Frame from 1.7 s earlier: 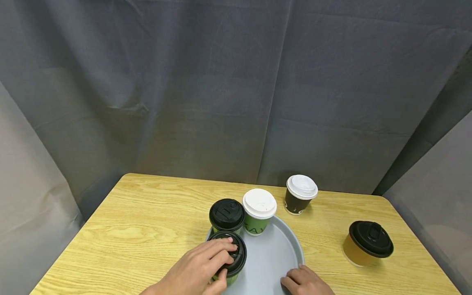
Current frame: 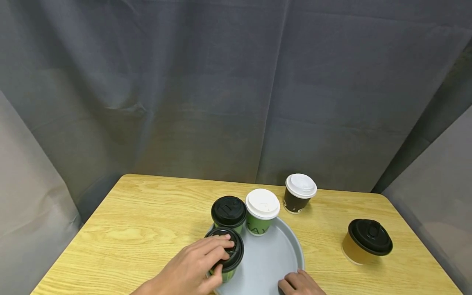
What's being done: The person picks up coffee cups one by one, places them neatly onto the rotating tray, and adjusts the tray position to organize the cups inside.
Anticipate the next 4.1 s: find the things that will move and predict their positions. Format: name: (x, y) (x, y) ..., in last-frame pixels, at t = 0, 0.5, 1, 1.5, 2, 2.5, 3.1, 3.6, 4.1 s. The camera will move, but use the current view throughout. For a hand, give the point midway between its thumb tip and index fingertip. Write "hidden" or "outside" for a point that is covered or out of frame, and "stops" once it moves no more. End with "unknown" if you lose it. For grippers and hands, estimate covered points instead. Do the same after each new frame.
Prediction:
left hand: (231, 258) (247, 280) outside outside outside outside outside stops

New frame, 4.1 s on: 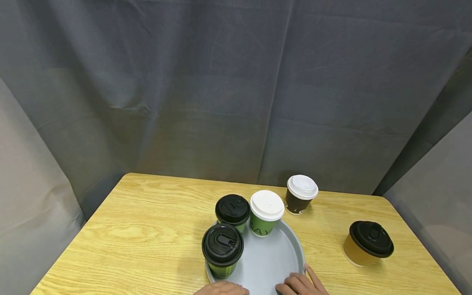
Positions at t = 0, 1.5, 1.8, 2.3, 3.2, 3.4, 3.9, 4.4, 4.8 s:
right hand: outside (326, 248) (338, 247) (353, 249) (383, 248) (389, 249) (390, 253) (389, 257) (387, 257)

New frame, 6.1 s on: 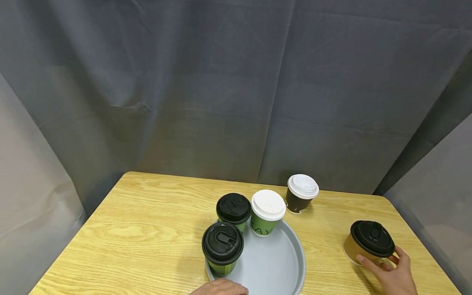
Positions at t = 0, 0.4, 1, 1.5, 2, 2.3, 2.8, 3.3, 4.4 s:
tan coffee cup with black lid: (369, 243) (369, 243) (369, 243) (368, 242) (367, 242) (367, 242) (364, 242) (357, 243) (333, 243)
right hand: (383, 247) (380, 244) (375, 240) (371, 238) (361, 235) (360, 234) (354, 235) (348, 237) (332, 238)

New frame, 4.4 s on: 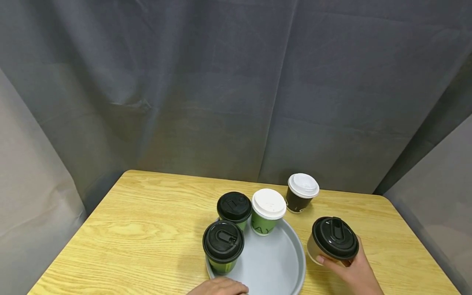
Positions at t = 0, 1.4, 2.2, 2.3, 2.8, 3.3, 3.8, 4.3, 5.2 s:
tan coffee cup with black lid: (333, 242) (313, 248) (297, 258) (296, 259) (289, 261) (283, 262) (273, 265) (266, 269) (263, 271)
left hand: (253, 294) outside outside outside (268, 292) (269, 290) (270, 288) (272, 290) (273, 292)
right hand: (332, 237) (312, 245) (298, 255) (297, 256) (291, 257) (285, 258) (277, 261) (271, 264) (269, 265)

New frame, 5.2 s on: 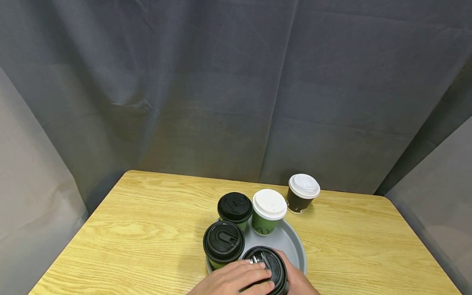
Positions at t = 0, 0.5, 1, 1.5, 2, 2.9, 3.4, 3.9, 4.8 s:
right hand: (269, 266) (267, 268) (268, 270) (267, 272) (272, 277) (293, 281) (293, 282) (293, 284) (289, 288)

